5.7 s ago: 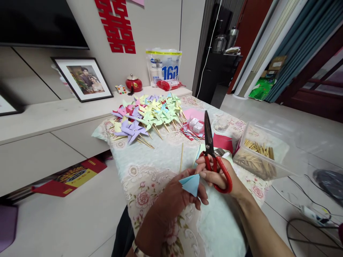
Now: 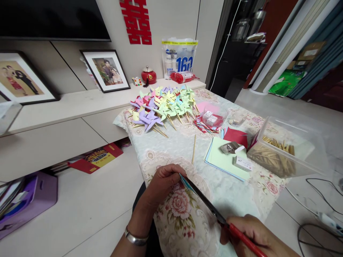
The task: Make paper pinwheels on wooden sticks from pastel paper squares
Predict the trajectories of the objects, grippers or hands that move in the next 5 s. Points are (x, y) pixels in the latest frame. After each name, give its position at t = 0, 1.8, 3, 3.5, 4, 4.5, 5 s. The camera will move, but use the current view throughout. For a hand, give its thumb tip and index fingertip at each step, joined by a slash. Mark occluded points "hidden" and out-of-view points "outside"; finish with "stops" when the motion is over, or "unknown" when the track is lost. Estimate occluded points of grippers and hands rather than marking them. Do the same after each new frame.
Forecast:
red-handled scissors: (224, 222) hidden (168, 160) stops
light blue paper square: (185, 182) (204, 140) (199, 146) (201, 149) (199, 147) (198, 148) (201, 151)
left hand: (183, 175)/(184, 176) (194, 136)/(192, 135) (195, 143)/(193, 140) (192, 142)/(200, 144) (194, 143)/(199, 147) (194, 142)/(199, 147) (198, 146)/(201, 143)

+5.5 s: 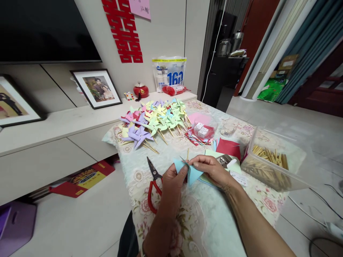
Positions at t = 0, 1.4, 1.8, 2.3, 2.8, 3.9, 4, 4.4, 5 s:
light blue paper square: (188, 171) (184, 169) (187, 175) (187, 167) (184, 160) (200, 159) (196, 159) (186, 159) (183, 163)
left hand: (189, 165)/(187, 162) (187, 166)/(183, 164) (189, 172)/(186, 167) (192, 166)/(189, 162) (188, 159)/(184, 154) (198, 168)/(196, 162) (198, 167)/(199, 158) (187, 161)/(187, 160) (186, 163)/(181, 162)
right hand: (193, 164)/(189, 165) (194, 170)/(187, 158) (194, 175)/(189, 162) (197, 167)/(195, 157) (208, 157)/(207, 148) (207, 160)/(207, 162) (203, 164)/(202, 165) (190, 177)/(186, 167) (195, 169)/(190, 168)

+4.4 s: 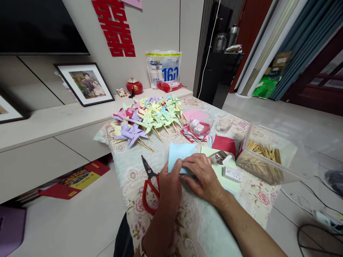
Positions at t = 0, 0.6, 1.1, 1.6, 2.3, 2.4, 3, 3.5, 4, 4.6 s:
light blue paper square: (182, 157) (178, 160) (180, 161) (181, 161) (181, 160) (182, 160) (184, 160) (184, 161) (183, 161) (187, 172)
left hand: (182, 159)/(182, 158) (181, 161)/(177, 160) (182, 163)/(179, 161) (184, 163)/(179, 159) (183, 163)/(179, 159) (184, 163)/(180, 160) (186, 164)/(183, 162) (187, 164)/(184, 164) (186, 164)/(182, 162) (188, 170)/(185, 167)
right hand: (185, 175)/(181, 165) (190, 166)/(186, 166) (188, 170)/(182, 172) (190, 170)/(180, 174) (186, 171)/(184, 174) (186, 170)/(187, 175) (187, 168)/(192, 174) (188, 168)/(192, 174) (187, 168)/(192, 174) (192, 167)/(190, 149)

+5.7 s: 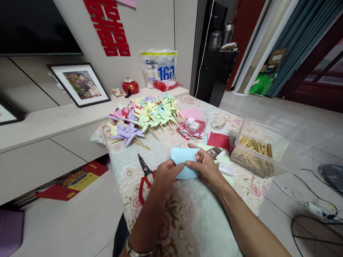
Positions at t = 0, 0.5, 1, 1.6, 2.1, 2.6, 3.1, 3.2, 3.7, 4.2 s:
light blue paper square: (185, 163) (178, 161) (171, 159) (175, 160) (177, 160) (178, 160) (178, 161) (178, 161) (178, 161) (178, 163)
left hand: (188, 163)/(188, 161) (180, 160)/(180, 156) (174, 159)/(173, 159) (178, 163)/(178, 160) (181, 165)/(181, 164) (180, 165)/(179, 167) stops
right hand: (186, 162)/(188, 145) (186, 159)/(189, 144) (183, 166)/(177, 167) (180, 169)/(182, 172) (182, 167)/(185, 171) (183, 167)/(186, 172) (183, 167)/(186, 172) (183, 167)/(186, 172) (182, 167)/(185, 172) (189, 157)/(189, 156)

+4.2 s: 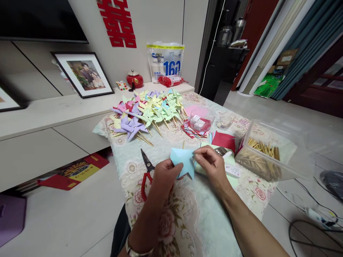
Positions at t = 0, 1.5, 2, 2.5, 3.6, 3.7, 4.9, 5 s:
light blue paper square: (183, 161) (191, 163) (189, 161) (187, 162) (188, 163) (189, 165) (190, 167) (190, 167)
left hand: (186, 164)/(185, 167) (186, 152)/(188, 157) (194, 161)/(192, 159) (190, 161)/(188, 158) (189, 162)/(187, 160) (190, 163)/(189, 162) (194, 165)/(191, 166) (194, 166)/(192, 165)
right hand: (195, 156)/(195, 155) (194, 163)/(193, 142) (192, 161)/(192, 144) (194, 156)/(196, 146) (195, 155)/(196, 156) (191, 158)/(192, 158) (191, 158)/(193, 161) (191, 158)/(193, 161)

